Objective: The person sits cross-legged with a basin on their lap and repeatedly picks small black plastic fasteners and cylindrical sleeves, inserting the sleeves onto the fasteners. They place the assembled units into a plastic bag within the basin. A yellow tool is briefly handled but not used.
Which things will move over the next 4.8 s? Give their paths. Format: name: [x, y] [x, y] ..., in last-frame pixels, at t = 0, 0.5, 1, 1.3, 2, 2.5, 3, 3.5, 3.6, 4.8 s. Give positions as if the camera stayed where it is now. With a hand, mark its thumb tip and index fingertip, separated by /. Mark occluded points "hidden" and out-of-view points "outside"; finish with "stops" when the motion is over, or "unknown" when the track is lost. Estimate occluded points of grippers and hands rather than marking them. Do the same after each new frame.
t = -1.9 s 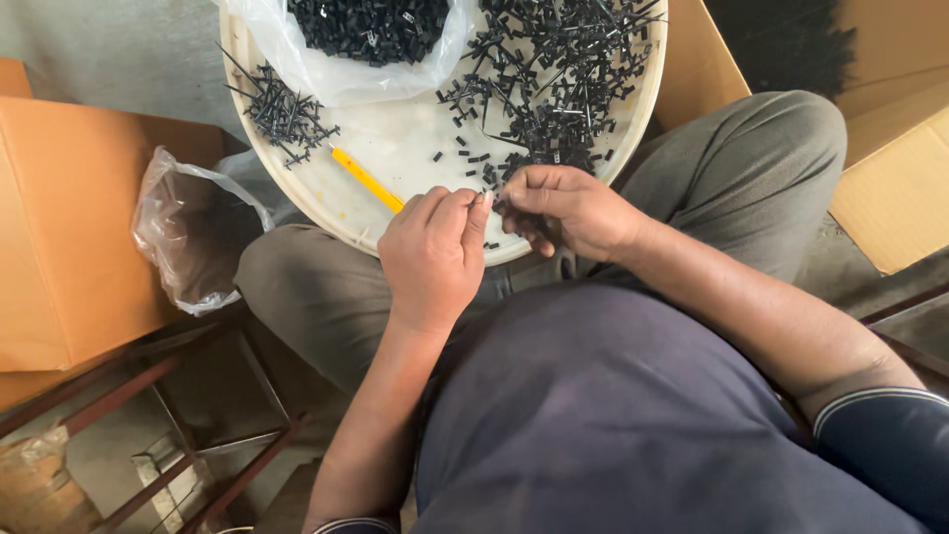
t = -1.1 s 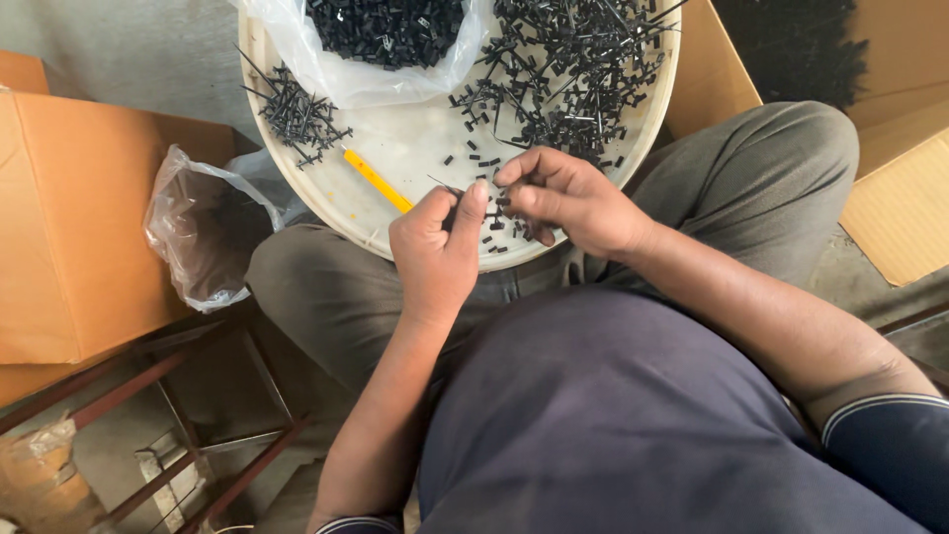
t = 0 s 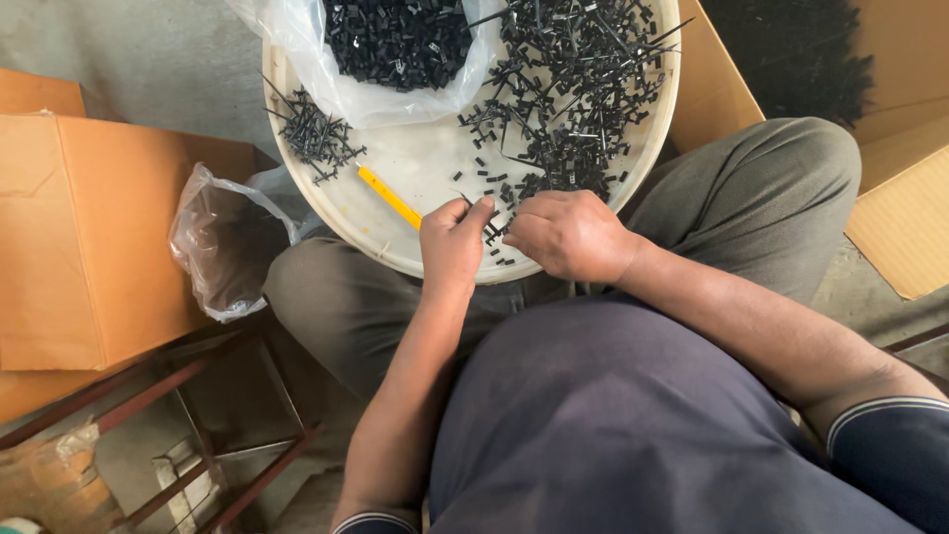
black plastic fastener stem: hidden hidden hidden [493, 126] [490, 161] [469, 177] [478, 196] [484, 196] [489, 196] [504, 191]
left hand: [484, 197]/[476, 229] [376, 174]/[323, 162] [493, 143]/[486, 134] [495, 153]/[481, 118] [493, 158]/[487, 150] [463, 185]/[465, 178] [469, 209]/[471, 202] [456, 199]/[453, 196] [459, 199]/[455, 197] [477, 199]/[469, 202]
right hand: [513, 247]/[530, 239] [562, 199]/[561, 202] [564, 203]/[555, 209] [562, 204]/[553, 210] [554, 204]/[545, 213] [563, 163]/[552, 177] [497, 190]/[501, 187] [522, 166]/[517, 182] [517, 173]/[518, 191] [520, 165]/[528, 184]

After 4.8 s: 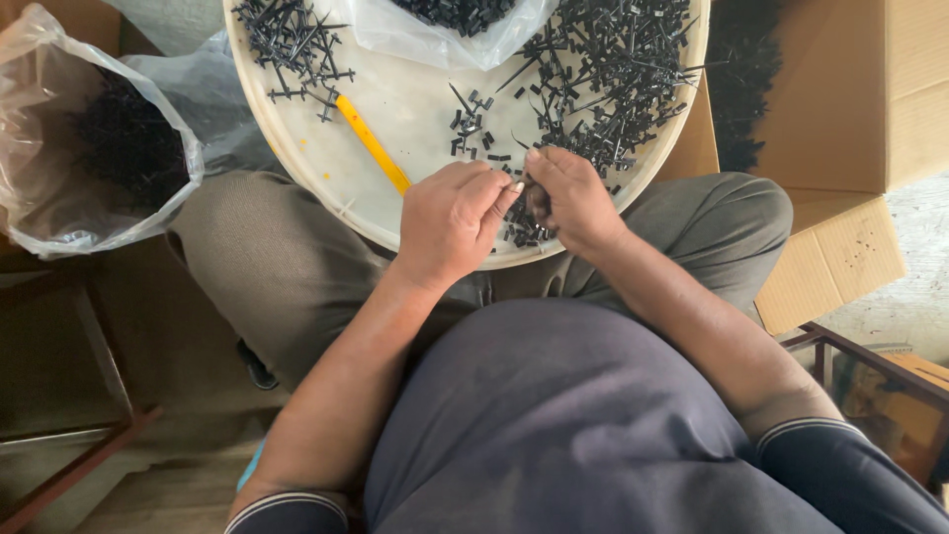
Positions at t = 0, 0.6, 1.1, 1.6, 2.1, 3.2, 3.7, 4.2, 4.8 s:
black plastic fastener stem: [522, 181] [455, 182] hidden hidden hidden hidden hidden hidden hidden
black plastic fastener stem with sleeves: [469, 119] [469, 119] [469, 119] [489, 160] hidden hidden [531, 171] [521, 187] [529, 183]
left hand: [515, 184]/[500, 183] [446, 137]/[436, 169] [276, 114]/[283, 92] [352, 123]/[306, 113] [554, 200]/[543, 192] [541, 197]/[534, 190] [528, 185]/[516, 197] [517, 175]/[516, 198] [527, 186]/[517, 192]
right hand: [531, 157]/[529, 179] [512, 210]/[516, 203] [504, 185]/[507, 169] [506, 167]/[513, 159] [569, 184]/[577, 170] [561, 191]/[559, 168] [565, 191]/[560, 175] [559, 198]/[562, 186] [564, 192]/[569, 176]

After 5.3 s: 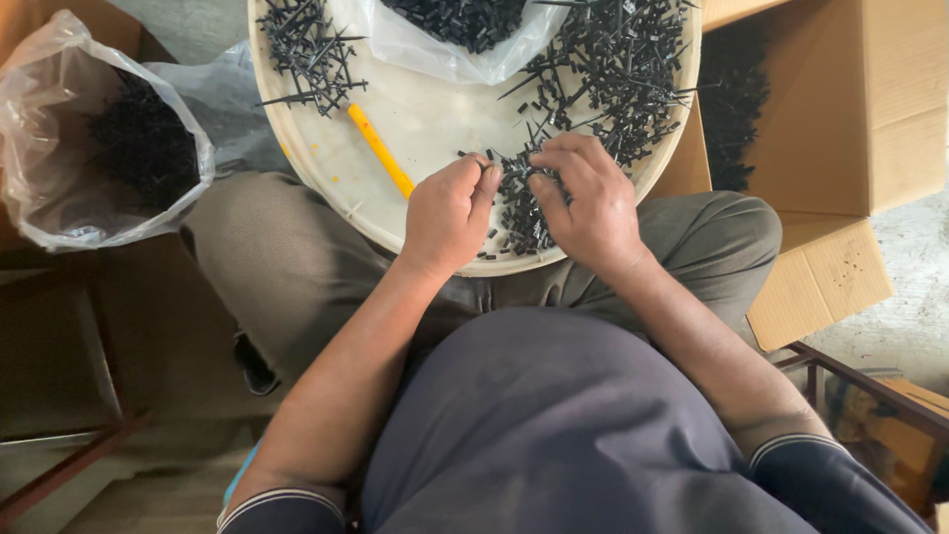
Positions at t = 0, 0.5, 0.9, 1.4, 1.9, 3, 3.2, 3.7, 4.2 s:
black plastic fastener stem with sleeves: [500, 168] [522, 180] [510, 185] [499, 180] [521, 179] [434, 159] hidden hidden hidden
black plastic fastener stem with sleeves: hidden hidden hidden hidden hidden [547, 139] [538, 151] [519, 188] [520, 174]
left hand: [499, 169]/[490, 179] [518, 183]/[504, 186] [505, 172]/[488, 188] [492, 154]/[465, 191] [518, 169]/[496, 185] [474, 145]/[462, 161] [470, 139]/[461, 166] [517, 180]/[512, 193] [512, 177]/[508, 179]
right hand: [540, 178]/[541, 160] [550, 159]/[539, 171] [516, 198]/[530, 193] [540, 174]/[530, 168] [549, 164]/[540, 178] [562, 149]/[571, 147] [541, 157]/[557, 156] [533, 224]/[534, 214] [558, 174]/[549, 165]

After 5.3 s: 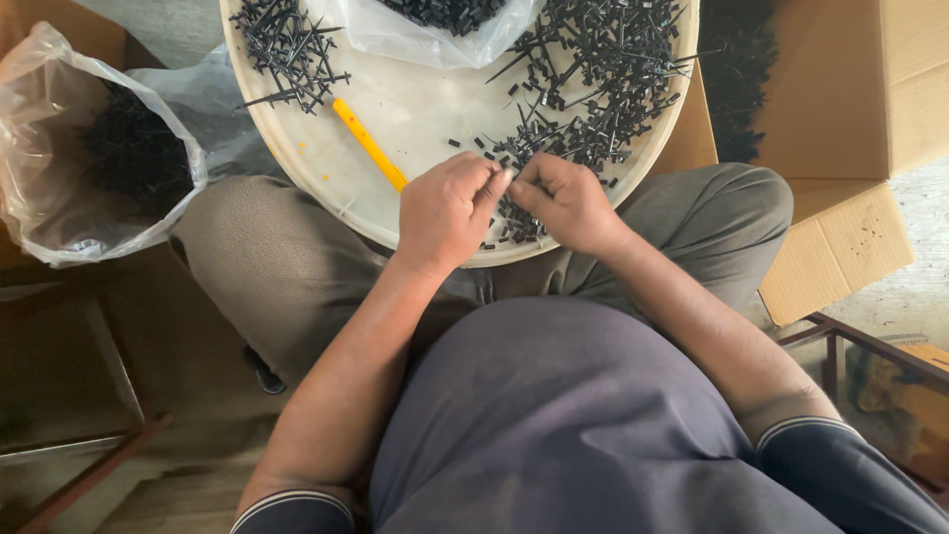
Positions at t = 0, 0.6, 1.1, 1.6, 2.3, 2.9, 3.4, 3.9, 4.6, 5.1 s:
black plastic fastener stem with sleeves: [512, 177] [496, 176] [523, 179] [498, 193] [459, 188] [462, 182] hidden hidden hidden hidden
left hand: [503, 171]/[490, 181] [492, 157]/[477, 181] [519, 180]/[497, 191] [494, 176]/[471, 194] [455, 140]/[462, 145] [468, 141]/[480, 144] [499, 177]/[495, 153] [513, 194]/[508, 186] [506, 178]/[499, 181] [496, 193]/[497, 178]
right hand: [515, 188]/[526, 195] [543, 181]/[529, 175] [529, 158]/[531, 175] [501, 209]/[510, 209] [561, 127]/[565, 138] [545, 147]/[557, 144] [562, 131]/[569, 145] [564, 128]/[569, 141] [568, 141]/[575, 148] [534, 167]/[530, 174]

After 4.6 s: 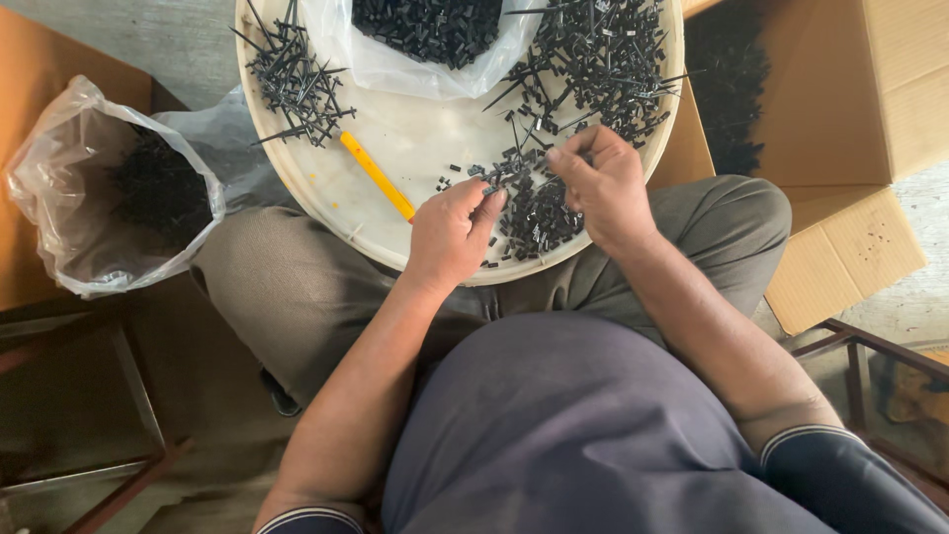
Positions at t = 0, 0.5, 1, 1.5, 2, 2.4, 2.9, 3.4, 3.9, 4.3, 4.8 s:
black plastic fastener stem with sleeves: [500, 178] [503, 190] [500, 191] [499, 188] [503, 194] [509, 186] [507, 187] [516, 194] [501, 186] [476, 202] [486, 194]
left hand: [500, 193]/[493, 197] [491, 208]/[491, 194] [485, 216]/[489, 196] [486, 209]/[486, 191] [501, 197]/[488, 211] [499, 198]/[495, 199] [512, 211]/[509, 224] [507, 203]/[500, 187] [495, 186]/[491, 182] [477, 175]/[467, 207] [481, 184]/[478, 194]
right hand: [558, 154]/[566, 160] [526, 181]/[524, 188] [536, 170]/[537, 181] [523, 188]/[534, 196] [516, 199]/[532, 199] [546, 159]/[541, 182] [537, 178]/[528, 171] [526, 171]/[529, 187] [514, 198]/[516, 208] [508, 213]/[516, 202] [534, 187]/[524, 180]

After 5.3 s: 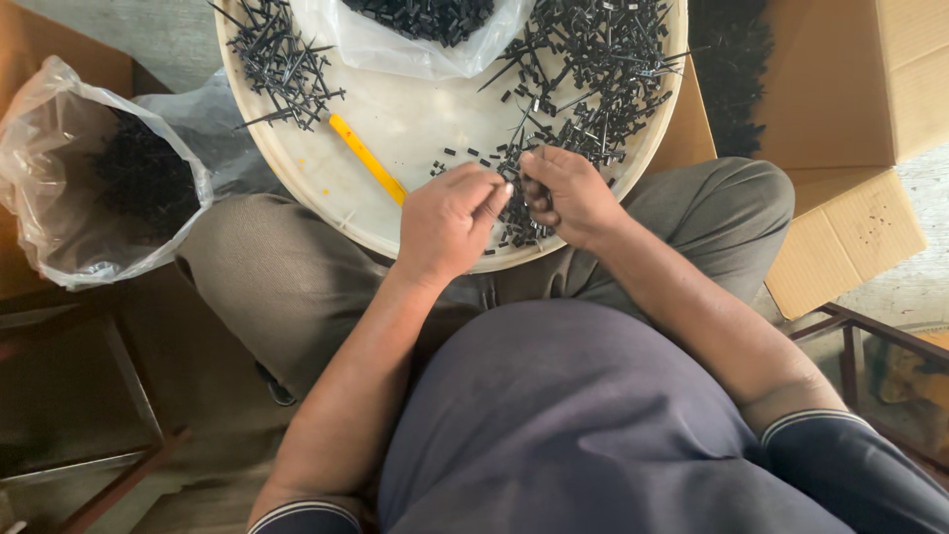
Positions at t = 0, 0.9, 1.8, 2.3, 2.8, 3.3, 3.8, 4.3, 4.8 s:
black plastic fastener stem with sleeves: [516, 179] [508, 178] [442, 177] [396, 168] hidden hidden hidden hidden hidden
black plastic fastener stem with sleeves: [437, 169] [437, 169] [437, 169] [437, 169] [445, 169] [512, 168] [514, 173] [505, 167] [519, 174]
left hand: [504, 184]/[493, 186] [506, 185]/[494, 187] [432, 145]/[437, 154] [356, 114]/[375, 150] [402, 141]/[399, 131] [498, 173]/[493, 169] [503, 179]/[499, 175] [495, 170]/[497, 165] [504, 179]/[501, 168]
right hand: [527, 159]/[529, 174] [516, 161]/[523, 180] [563, 158]/[553, 172] [488, 183]/[496, 173] [473, 167]/[490, 168] [525, 170]/[520, 167] [518, 169]/[525, 178] [516, 165]/[532, 173] [531, 154]/[532, 174]

